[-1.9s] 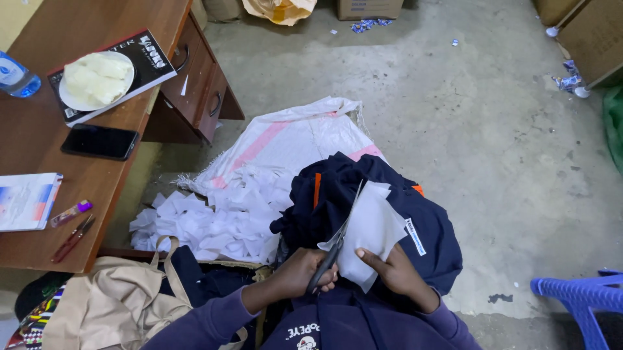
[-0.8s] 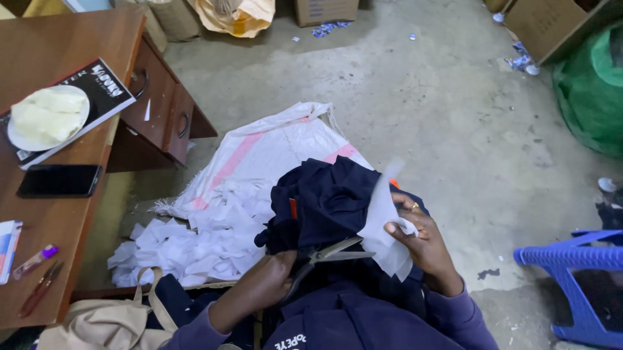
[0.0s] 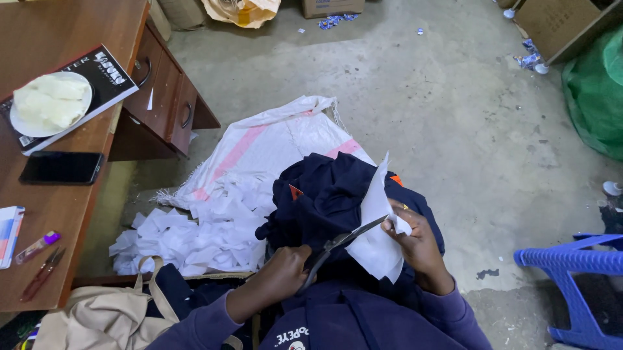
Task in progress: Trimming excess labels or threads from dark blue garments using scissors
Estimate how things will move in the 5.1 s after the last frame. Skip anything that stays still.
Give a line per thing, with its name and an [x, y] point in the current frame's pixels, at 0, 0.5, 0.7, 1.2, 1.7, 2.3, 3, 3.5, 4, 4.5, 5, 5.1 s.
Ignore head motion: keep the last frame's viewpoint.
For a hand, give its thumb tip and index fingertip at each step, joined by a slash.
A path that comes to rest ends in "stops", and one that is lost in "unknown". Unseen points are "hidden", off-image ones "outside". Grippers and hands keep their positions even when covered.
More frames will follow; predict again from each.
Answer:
black-handled scissors: [333, 244] [326, 233] [326, 235] [310, 261] [311, 260] [316, 255] [312, 251] [312, 255] [301, 204] [168, 250] [33, 320] [163, 250]
navy polo shirt: [319, 199] [322, 197] [324, 198] [320, 202] [312, 208] [313, 207] [311, 208] [306, 212] [303, 215] [251, 259] outside [189, 311]
white backing sheet: [378, 228] [376, 236] [381, 231] [387, 222] [374, 227] [368, 238] [359, 248] [335, 258] [336, 250] [377, 242] [292, 244] [280, 252]
left hand: [305, 271]/[303, 265] [296, 253]/[293, 251] [289, 247]/[290, 235] [280, 289]/[285, 283] [292, 290]/[290, 288] [299, 286]/[292, 281] [299, 286]/[293, 282] [302, 300]/[293, 300] [315, 233]/[290, 200] [156, 260]/[191, 237] [80, 348]/[86, 327] [195, 276]/[180, 250]
right hand: [379, 224]/[374, 224] [388, 229]/[380, 206] [416, 203]/[396, 188] [388, 222]/[387, 202] [370, 235]/[374, 213] [357, 254]/[362, 232] [346, 260]/[350, 234] [333, 263]/[330, 236] [337, 268]/[340, 258] [392, 243]/[392, 221] [302, 246]/[294, 224] [286, 256]/[280, 235]

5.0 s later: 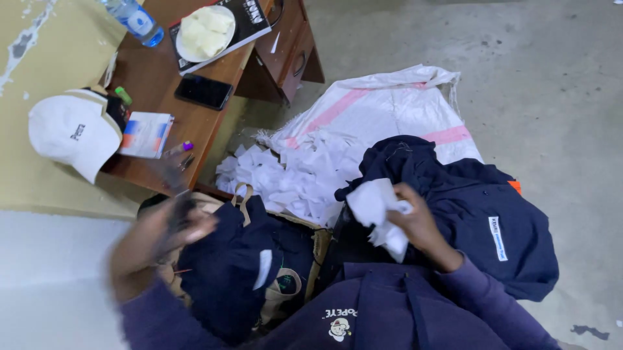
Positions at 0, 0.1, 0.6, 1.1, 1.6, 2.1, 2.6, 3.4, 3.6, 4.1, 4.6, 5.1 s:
black-handled scissors: [178, 196] [269, 178] [346, 177] [285, 167] [408, 161] [456, 186] [448, 153] [462, 190] [425, 196] [458, 177] [414, 140] [439, 149]
navy polo shirt: [226, 270] [287, 238] stops
navy polo shirt: [492, 231] [492, 231] [492, 231] [479, 229] [492, 205] [504, 226] [487, 242] [481, 241] [481, 249] [482, 245] [464, 244] [461, 247]
white backing sheet: [380, 214] [367, 217] [352, 213] hidden hidden hidden hidden hidden hidden hidden hidden hidden
white backing sheet: hidden hidden hidden hidden hidden [468, 233] [447, 230] [469, 183] [515, 190] [519, 215] [466, 181] [490, 196]
left hand: [203, 230]/[206, 216] [288, 209]/[280, 182] [351, 202]/[345, 189] [283, 179]/[274, 178] [405, 199]/[409, 204] [466, 226]/[461, 207] [460, 221]/[478, 182] [467, 228]/[462, 215] [429, 224]/[420, 214] [476, 216]/[465, 206] [434, 179]/[441, 173] [452, 199]/[461, 182]
right hand: [389, 220]/[388, 196] [371, 223]/[372, 201] [396, 241]/[400, 198] [521, 217]/[540, 221] [496, 220]/[503, 205] [481, 231]/[473, 250] [469, 232]/[458, 226] [528, 181]/[524, 173] [607, 178]/[595, 175] [599, 187]/[585, 186] [422, 239]/[444, 221] [496, 233]/[495, 235]

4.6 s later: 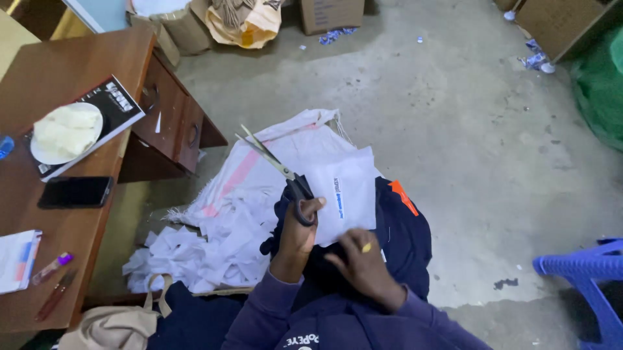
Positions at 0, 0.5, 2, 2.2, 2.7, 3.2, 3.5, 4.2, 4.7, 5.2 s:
black-handled scissors: [291, 177] [310, 178] [323, 268] [320, 279] [318, 273] [328, 257] [330, 250] [327, 234] [327, 239] [320, 236]
navy polo shirt: [336, 253] [330, 257] [335, 223] [331, 226] [322, 225] [310, 222] [307, 223] [299, 224] [304, 226] [332, 212]
white backing sheet: [343, 196] [359, 203] [377, 193] [374, 193] [372, 188] [366, 198] [360, 204] [350, 210] [354, 216] [363, 233]
left hand: [319, 204]/[323, 197] [335, 215]/[338, 199] [307, 303]/[311, 298] [301, 321]/[298, 318] [306, 313]/[302, 314] [329, 292]/[327, 291] [333, 286]/[333, 284] [332, 273]/[336, 273] [326, 273]/[327, 277] [287, 254]/[287, 244]
right hand: [329, 259]/[338, 236] [371, 231]/[373, 233] [373, 214]/[367, 209] [371, 212]/[365, 205] [370, 207]/[363, 202] [354, 225]/[349, 220] [347, 233]/[344, 230] [340, 245]/[337, 244] [350, 243]/[342, 229] [379, 213]/[372, 217]

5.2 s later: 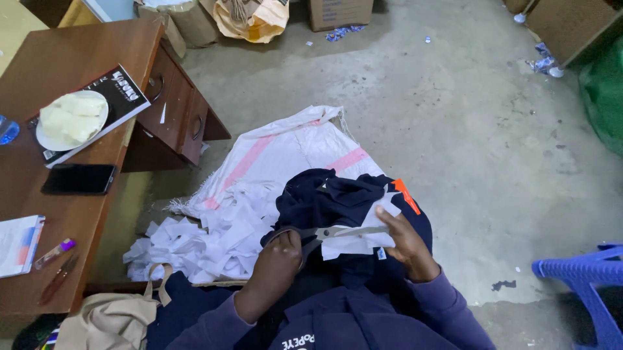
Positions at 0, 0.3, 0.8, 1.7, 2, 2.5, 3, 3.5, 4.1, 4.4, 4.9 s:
black-handled scissors: [323, 233] [335, 251] [332, 254] [320, 262] [318, 256] [314, 247] [318, 251] [322, 252] [324, 247] [314, 239] [314, 236]
navy polo shirt: [336, 209] [349, 207] [311, 215] [290, 224] [300, 216] [313, 209] [302, 207] [298, 208] [300, 214] [302, 212] [297, 212]
white backing sheet: [366, 231] [404, 214] [370, 221] [361, 227] [367, 223] [379, 218] [386, 208] [381, 224] [373, 241] [360, 242] [352, 248]
left hand: [291, 251]/[291, 241] [318, 278]/[312, 270] [319, 284]/[311, 277] [309, 298]/[301, 294] [293, 284]/[289, 278] [286, 264]/[282, 259] [301, 279]/[298, 279] [307, 282]/[302, 281] [315, 284]/[306, 277] [292, 265]/[290, 259] [287, 261]/[289, 255]
right hand: [382, 211]/[375, 215] [403, 207]/[397, 206] [364, 226]/[367, 235] [356, 241]/[357, 240] [363, 232]/[363, 229] [372, 215]/[369, 211] [371, 218]/[380, 201] [365, 241]/[365, 230] [356, 260]/[355, 258] [363, 249]/[368, 235] [359, 230]/[353, 220]

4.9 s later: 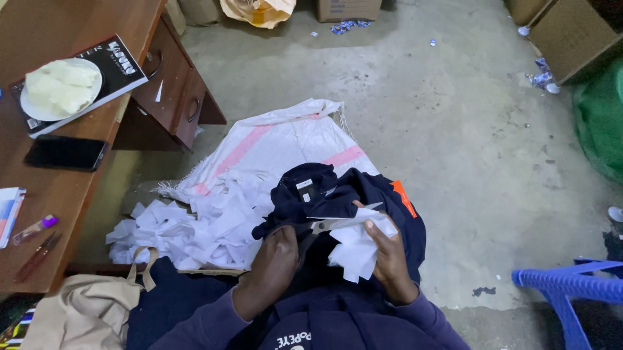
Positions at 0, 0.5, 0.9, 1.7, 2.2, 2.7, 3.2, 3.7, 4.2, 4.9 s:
black-handled scissors: [318, 227] [320, 236] [318, 232] [185, 301] [221, 266] [230, 246] [272, 208] [195, 218] [324, 205] [339, 203]
navy polo shirt: [326, 207] [317, 208] [316, 205] [211, 266] [208, 319] [211, 291] stops
navy polo shirt: [412, 235] [412, 235] [412, 235] [412, 235] [412, 235] [412, 235] [412, 235] [382, 231] [395, 226] [413, 224]
white backing sheet: [358, 243] [344, 250] [337, 250] [390, 245] [351, 257] [337, 255] [293, 227] hidden hidden hidden
left hand: [289, 249]/[292, 244] [293, 268]/[292, 259] [311, 267]/[304, 269] [177, 344]/[181, 316] [223, 288]/[225, 275] [264, 257]/[261, 246] [292, 233]/[282, 218] [200, 239]/[187, 237] [331, 231]/[323, 227] [355, 228]/[350, 231]
right hand: [368, 226]/[361, 214] [353, 234]/[347, 214] [337, 243]/[335, 241] [395, 222]/[397, 219] [339, 230]/[338, 227] [345, 215]/[333, 219] [334, 220]/[332, 194] [422, 215]/[437, 216] [425, 217]/[427, 218] [405, 221]/[415, 239]

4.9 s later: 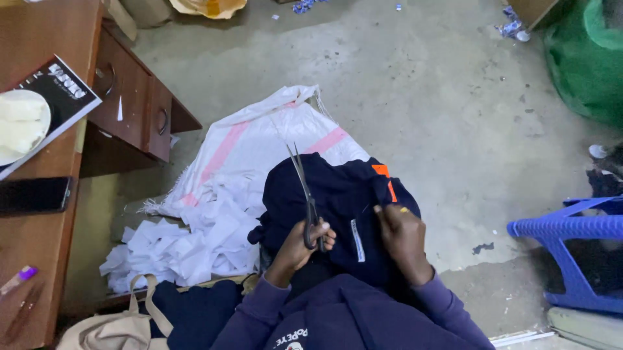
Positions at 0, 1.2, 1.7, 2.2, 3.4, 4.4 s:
black-handled scissors: [310, 200] [275, 192] [281, 169] [292, 185] [298, 207] [315, 259]
navy polo shirt: [355, 224] [358, 222] [354, 252] [343, 226] [346, 208] [312, 207]
white backing sheet: hidden [329, 230] [337, 183] [360, 215] [380, 206] [357, 210]
left hand: [328, 224]/[325, 227] [320, 226]/[316, 199] [322, 183]/[311, 180] [320, 212]/[317, 204] [312, 241]/[308, 246] [312, 290]/[309, 297]
right hand: [376, 209]/[389, 225] [345, 207]/[334, 199] [352, 172]/[353, 174] [380, 193]/[375, 189] [372, 213]/[369, 208] [349, 229]/[344, 222]

